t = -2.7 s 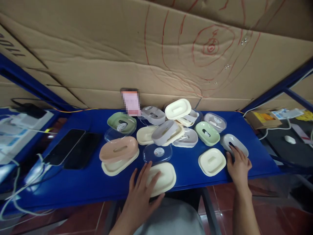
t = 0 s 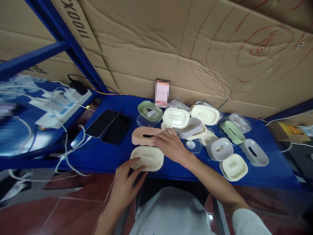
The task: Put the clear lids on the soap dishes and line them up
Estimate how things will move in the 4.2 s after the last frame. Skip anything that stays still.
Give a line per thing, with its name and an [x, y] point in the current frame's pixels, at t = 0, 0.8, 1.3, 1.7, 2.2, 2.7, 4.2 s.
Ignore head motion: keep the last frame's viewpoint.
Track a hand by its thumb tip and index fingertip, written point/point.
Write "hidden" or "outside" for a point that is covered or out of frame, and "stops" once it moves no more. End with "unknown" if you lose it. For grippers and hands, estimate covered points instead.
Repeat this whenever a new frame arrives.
pink soap dish: [146, 136] [164, 159] [167, 159] [168, 160] [165, 159] [138, 136] [138, 136]
grey soap dish: [221, 149] [221, 149] [221, 149] [221, 149] [221, 149] [221, 149] [197, 161]
clear lid with sticker: [148, 117] [151, 120] [169, 155] [171, 158] [166, 157] [139, 133] [139, 133]
clear lid with sticker: [191, 146] [191, 146] [191, 146] [191, 146] [191, 146] [180, 156] [158, 148]
left hand: [143, 171]/[145, 167] [154, 130]/[147, 115] [158, 167]/[169, 150] [167, 171]/[175, 154] [162, 169]/[168, 154] [181, 173]/[188, 161] [202, 181]/[205, 173]
right hand: [155, 143]/[152, 141] [175, 172]/[165, 167] [174, 174]/[171, 156] [177, 172]/[174, 160] [177, 171]/[167, 165] [208, 160]/[208, 148] [203, 177]/[204, 163]

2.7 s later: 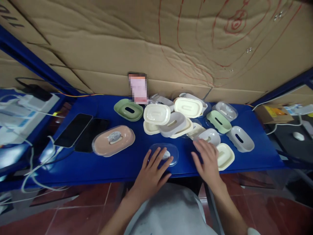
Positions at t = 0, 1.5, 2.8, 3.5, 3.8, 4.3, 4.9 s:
grey soap dish: [209, 137] [183, 157] [180, 165] [181, 164] [213, 142] [219, 139] [219, 139]
grey soap dish: [174, 124] [174, 124] [174, 124] [174, 124] [174, 124] [174, 137] [169, 161]
clear lid with sticker: hidden hidden [181, 163] [183, 162] [215, 140] [221, 138] [221, 138]
clear lid with sticker: [164, 155] [140, 150] [140, 150] [140, 150] [142, 150] [142, 155] [139, 150]
cream soap dish base: [184, 129] [184, 129] [184, 129] [184, 129] [184, 129] [184, 129] [183, 141]
left hand: [167, 172]/[173, 159] [188, 176]/[191, 169] [171, 174]/[175, 156] [170, 175]/[173, 157] [145, 162]/[144, 151] [138, 168]/[139, 158] [158, 175]/[164, 175]
right hand: [193, 154]/[192, 142] [190, 172]/[189, 158] [187, 178]/[182, 166] [188, 176]/[184, 164] [214, 157]/[216, 144] [180, 152]/[171, 150] [192, 150]/[185, 142]

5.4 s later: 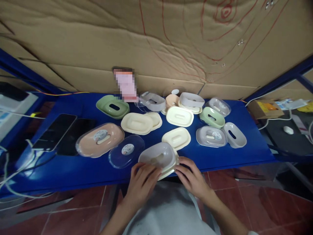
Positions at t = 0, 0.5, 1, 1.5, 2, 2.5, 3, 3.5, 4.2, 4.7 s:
grey soap dish: [157, 159] [162, 160] [166, 162] [164, 160] [161, 159] [163, 160] [132, 160] [120, 157] stops
grey soap dish: [153, 101] [153, 101] [153, 101] [153, 101] [153, 101] [153, 101] [153, 101] [153, 101] [164, 113] [191, 129]
clear lid with sticker: [127, 151] [127, 151] [127, 151] [127, 151] [148, 156] [164, 158] [132, 157] [121, 154] stops
cream soap dish base: [177, 138] [174, 133] [174, 133] [174, 133] [174, 133] [174, 133] [174, 133] [167, 160] [162, 156] [169, 155]
left hand: [156, 172]/[162, 170] [165, 176]/[169, 169] [158, 177]/[164, 173] [158, 175]/[163, 169] [143, 172]/[149, 162] [159, 171]/[162, 170] [127, 173]/[129, 170] [164, 175]/[171, 169] [158, 169]/[165, 165] [165, 166]/[167, 161]
right hand: [178, 173]/[173, 166] [182, 151]/[176, 139] [176, 174]/[169, 169] [178, 169]/[171, 155] [172, 175]/[174, 156] [177, 167]/[167, 165] [178, 155]/[173, 143] [178, 130]/[175, 120] [164, 128]/[161, 122] [195, 146]/[191, 139]

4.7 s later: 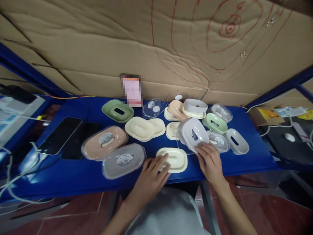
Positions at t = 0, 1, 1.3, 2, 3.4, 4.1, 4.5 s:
grey soap dish: [194, 134] [168, 162] [169, 163] [169, 163] [170, 161] [243, 128] [242, 125]
clear lid with sticker: [184, 136] [184, 136] [190, 127] [171, 159] [171, 159] [246, 126] [244, 124]
cream soap dish base: [173, 131] [173, 131] [173, 131] [173, 131] [173, 131] [173, 131] [182, 144]
left hand: [168, 172]/[171, 166] [164, 177]/[169, 167] [166, 177]/[169, 169] [162, 176]/[167, 165] [163, 175]/[164, 166] [168, 169]/[173, 155] [174, 158]/[177, 150]
right hand: [198, 152]/[195, 145] [176, 179]/[168, 170] [176, 124]/[176, 115] [188, 157]/[185, 146] [180, 173]/[175, 164] [235, 140]/[253, 130] [247, 126]/[249, 121]

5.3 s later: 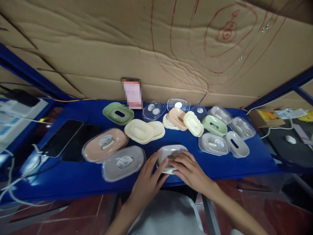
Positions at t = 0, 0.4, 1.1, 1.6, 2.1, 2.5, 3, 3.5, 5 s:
grey soap dish: [172, 157] [172, 161] [170, 161] [168, 161] [171, 154] [168, 149] [170, 149] [169, 151] [280, 132]
clear lid with sticker: [179, 105] [179, 105] [176, 107] [167, 161] [170, 157] [171, 148] [172, 148] [168, 148] [283, 130]
left hand: [165, 173]/[168, 160] [167, 173]/[170, 163] [164, 172]/[168, 163] [163, 172]/[160, 157] [163, 172]/[160, 161] [170, 167]/[168, 157] [167, 163]/[162, 149] [165, 161]/[161, 145] [166, 171]/[172, 161]
right hand: [173, 173]/[168, 164] [179, 161]/[171, 152] [186, 104]/[186, 98] [183, 164]/[174, 158] [186, 163]/[177, 155] [184, 158]/[177, 147] [181, 156]/[175, 145] [178, 156]/[172, 144] [261, 138]/[287, 136]

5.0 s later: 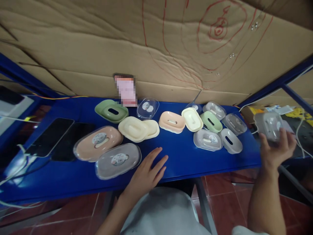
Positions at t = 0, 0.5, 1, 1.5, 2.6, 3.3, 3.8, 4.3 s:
grey soap dish: [269, 127] [250, 137] stops
pink soap dish: [172, 121] [172, 121] [170, 135] [165, 152] [166, 157] [164, 159] [166, 158] [179, 149]
clear lid with sticker: [272, 125] [252, 135] stops
clear lid with sticker: [194, 108] [194, 108] [194, 108] [194, 108] [189, 110] [181, 142] [165, 155] [179, 147]
cream soap dish base: [192, 119] [192, 119] [192, 119] [192, 119] [192, 119] [192, 119] [192, 119] [168, 128]
cream soap dish base: hidden hidden [165, 146] [166, 171] hidden hidden hidden hidden
left hand: [162, 167]/[168, 157] [165, 164]/[169, 156] [163, 163]/[167, 153] [164, 171]/[168, 161] [162, 168]/[167, 160] [160, 169]/[158, 154] [160, 168]/[160, 153] [172, 158]/[171, 139]
right hand: [253, 134]/[276, 131] [249, 140]/[258, 136] [174, 142]/[170, 134] [175, 164]/[169, 156] [188, 115]/[184, 111] [180, 146]/[174, 133] [172, 169]/[162, 164] [190, 162]/[177, 153]

